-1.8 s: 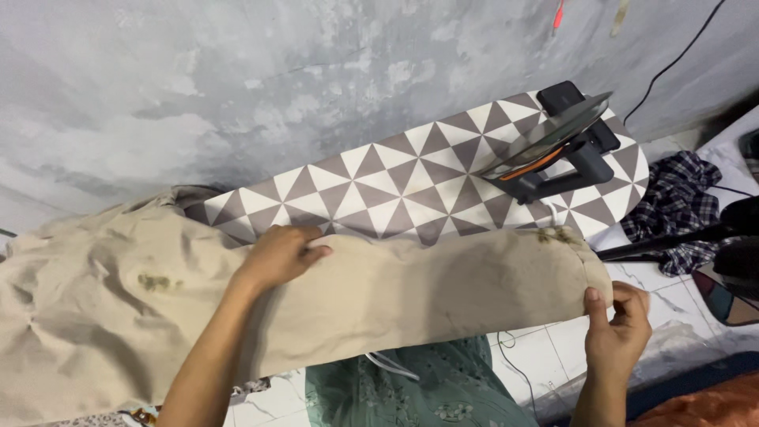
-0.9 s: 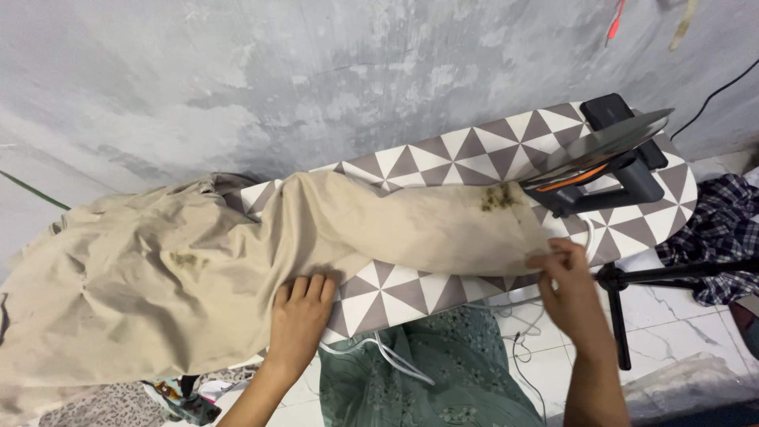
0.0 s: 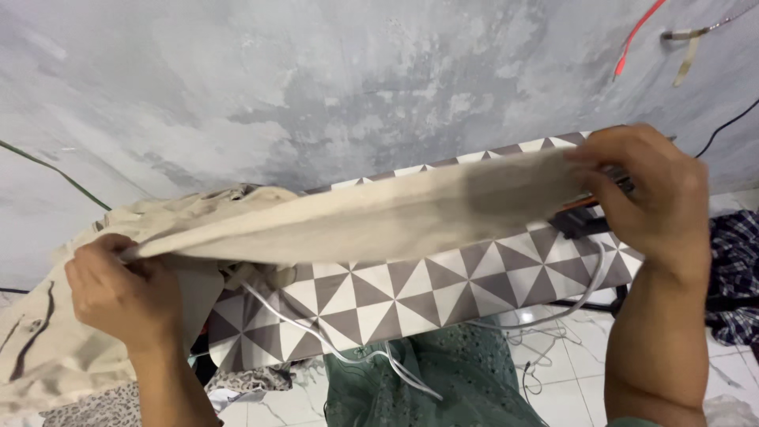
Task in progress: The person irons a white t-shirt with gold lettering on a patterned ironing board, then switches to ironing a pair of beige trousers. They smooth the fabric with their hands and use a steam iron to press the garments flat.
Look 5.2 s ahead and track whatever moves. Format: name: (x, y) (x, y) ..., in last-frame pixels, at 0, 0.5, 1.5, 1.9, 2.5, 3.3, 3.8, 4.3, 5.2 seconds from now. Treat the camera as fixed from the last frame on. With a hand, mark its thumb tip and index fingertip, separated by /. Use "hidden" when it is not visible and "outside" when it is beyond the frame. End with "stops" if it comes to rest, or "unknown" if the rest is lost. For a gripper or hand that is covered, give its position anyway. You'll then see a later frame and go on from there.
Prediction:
beige trousers: (225, 243) (204, 233) (252, 279) (242, 286) (236, 290) (260, 273) (263, 272) (264, 271) (276, 266)
dark gray steam iron: (587, 211) (587, 211) (605, 205) (496, 215) (483, 218) (526, 265) (518, 258) (538, 255) (628, 193)
left hand: (126, 273)/(130, 260) (121, 251)/(129, 254) (376, 224)/(363, 206) (332, 215)/(322, 210) (312, 225)/(311, 210) (444, 214)/(439, 213) (449, 215)/(441, 213) (450, 208)/(443, 208) (462, 208)/(447, 204)
right hand: (583, 169)/(582, 148) (557, 125)/(554, 119) (645, 223)/(639, 220) (471, 215)/(494, 201) (459, 226)/(477, 208) (492, 249)/(518, 242) (487, 262)/(505, 246) (513, 252)/(522, 234) (675, 214)/(662, 204)

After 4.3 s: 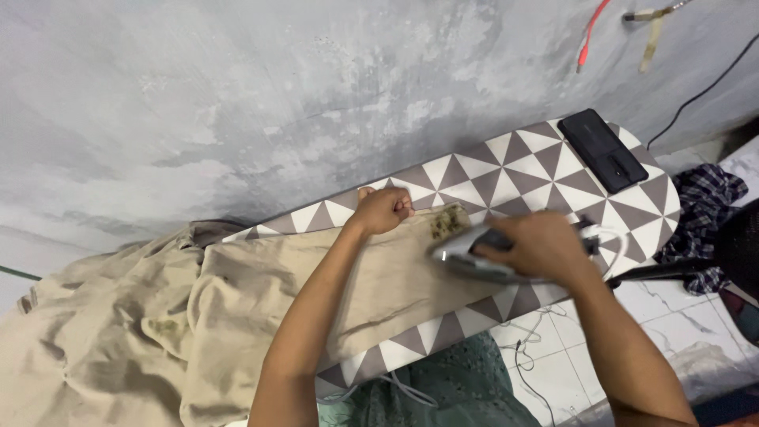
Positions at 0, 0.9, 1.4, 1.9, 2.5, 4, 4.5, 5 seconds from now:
beige trousers: (225, 320) (234, 316) (237, 316) (234, 316) (230, 318) (224, 340) (217, 341) (217, 341)
dark gray steam iron: (504, 253) (580, 173) (577, 176) (577, 176) (577, 176) (577, 176) (577, 176) (545, 170)
left hand: (412, 213)/(405, 214) (423, 214)/(408, 211) (428, 212)/(417, 212) (430, 211)/(420, 211) (399, 226)/(386, 220) (387, 317)/(368, 269) (366, 306)/(330, 262) (342, 300)/(304, 258)
right hand: (479, 253)/(485, 232) (627, 189)/(614, 180) (482, 277)/(493, 276) (493, 284)/(505, 273) (433, 261)/(444, 221) (397, 313)/(394, 265) (553, 257)/(589, 235) (563, 163)/(576, 165)

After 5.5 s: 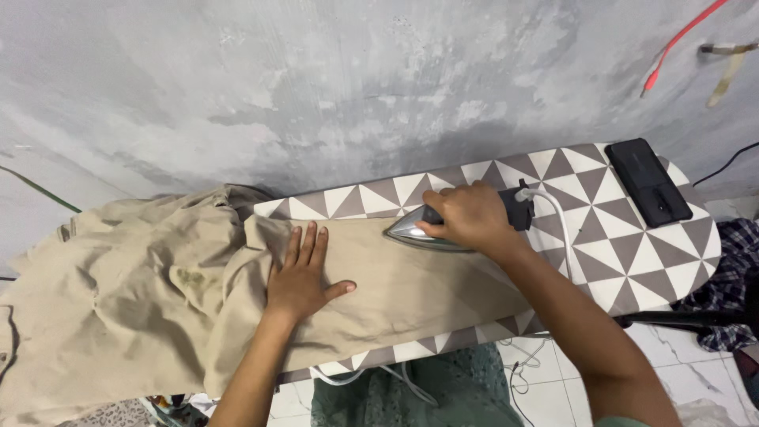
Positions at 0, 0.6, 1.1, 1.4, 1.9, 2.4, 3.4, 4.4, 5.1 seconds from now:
dark gray steam iron: (457, 222) (463, 220) (417, 224) (435, 218) (419, 217) (354, 225) (382, 223) (424, 239) (412, 231)
left hand: (355, 289)/(321, 228) (350, 280)/(318, 228) (320, 255)/(300, 225) (319, 256)/(298, 225) (311, 256)/(293, 224) (282, 252)/(264, 224) (285, 249)/(268, 223) stops
right hand: (420, 226)/(440, 208) (423, 222)/(444, 207) (377, 229)/(396, 207) (395, 218)/(413, 200) (379, 220)/(394, 200) (311, 231)/(327, 212) (337, 223)/(357, 203) (381, 248)/(397, 225) (370, 232)/(389, 213)

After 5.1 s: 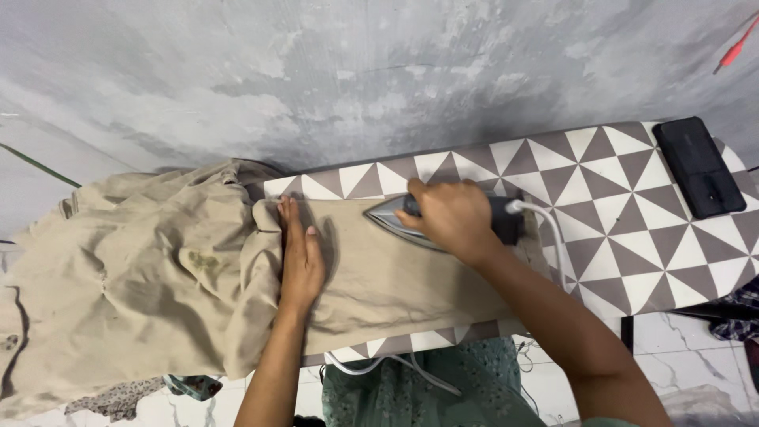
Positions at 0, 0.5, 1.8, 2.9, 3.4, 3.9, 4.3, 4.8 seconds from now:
dark gray steam iron: (442, 219) (378, 206) (468, 271) (574, 257) (495, 282) (597, 278) (475, 281) (482, 266)
left hand: (310, 228)/(292, 201) (301, 227)/(278, 198) (360, 240)/(318, 200) (362, 238)/(320, 198) (361, 239)/(320, 200) (364, 238)/(322, 200) (361, 237)/(322, 199) (357, 235)/(320, 198)
right hand: (397, 218)/(420, 198) (328, 210)/(344, 186) (422, 282)/(443, 256) (527, 239)/(554, 215) (448, 306)/(466, 278) (549, 274)/(574, 255) (432, 304)/(441, 273) (434, 284)/(452, 256)

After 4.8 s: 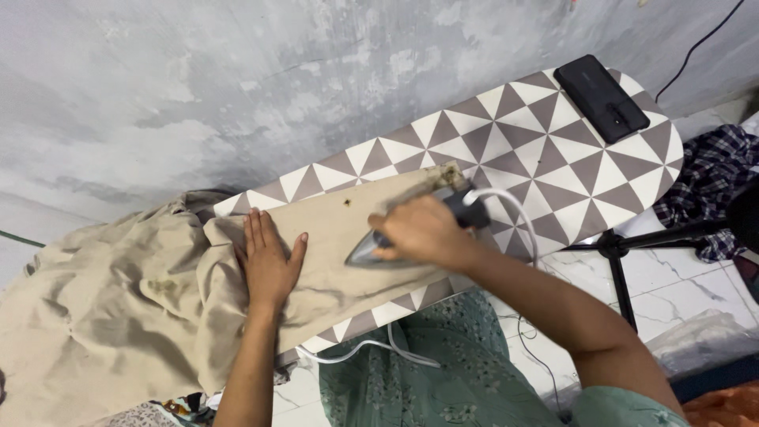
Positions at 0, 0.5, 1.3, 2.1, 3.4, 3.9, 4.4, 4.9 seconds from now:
dark gray steam iron: (415, 231) (398, 260) (409, 278) (504, 241) (523, 241) (400, 271) (436, 256) (387, 280)
left hand: (304, 238)/(260, 214) (292, 241)/(263, 213) (289, 244)/(259, 216) (379, 240)/(364, 198) (382, 238)/(367, 195) (341, 217)/(352, 202) stops
right hand: (375, 260)/(387, 230) (353, 294)/(364, 262) (367, 315)/(379, 281) (480, 229)/(478, 194) (492, 245)/(490, 217) (358, 303)/(361, 271) (396, 285)/(405, 257) (354, 322)/(356, 293)

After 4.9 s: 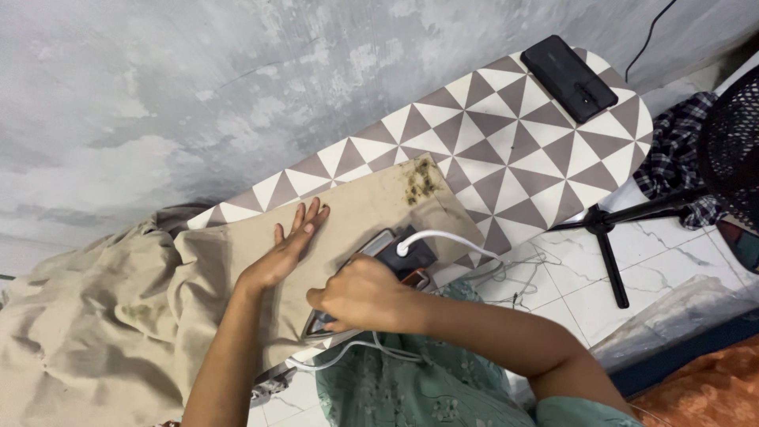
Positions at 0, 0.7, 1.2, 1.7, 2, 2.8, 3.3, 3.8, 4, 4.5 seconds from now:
dark gray steam iron: (365, 285) (398, 242) (397, 238) (398, 243) (410, 259) (404, 255) (350, 301) (414, 274) (410, 270) (347, 268)
left hand: (310, 228)/(326, 211) (314, 229)/(326, 211) (314, 231)/(325, 210) (305, 226)/(318, 206) (304, 227)/(317, 206) (292, 227)/(295, 200) (285, 210)/(302, 201) (323, 253)/(311, 208) (321, 258)/(312, 216) (259, 262)/(242, 239)
right hand: (334, 331)/(335, 301) (360, 273)/(366, 243) (358, 266)/(367, 238) (365, 281)/(370, 252) (373, 300)/(376, 269) (368, 294)/(374, 263) (309, 348)/(312, 315) (382, 311)/(393, 282) (375, 304)/(386, 272) (311, 299)/(316, 264)

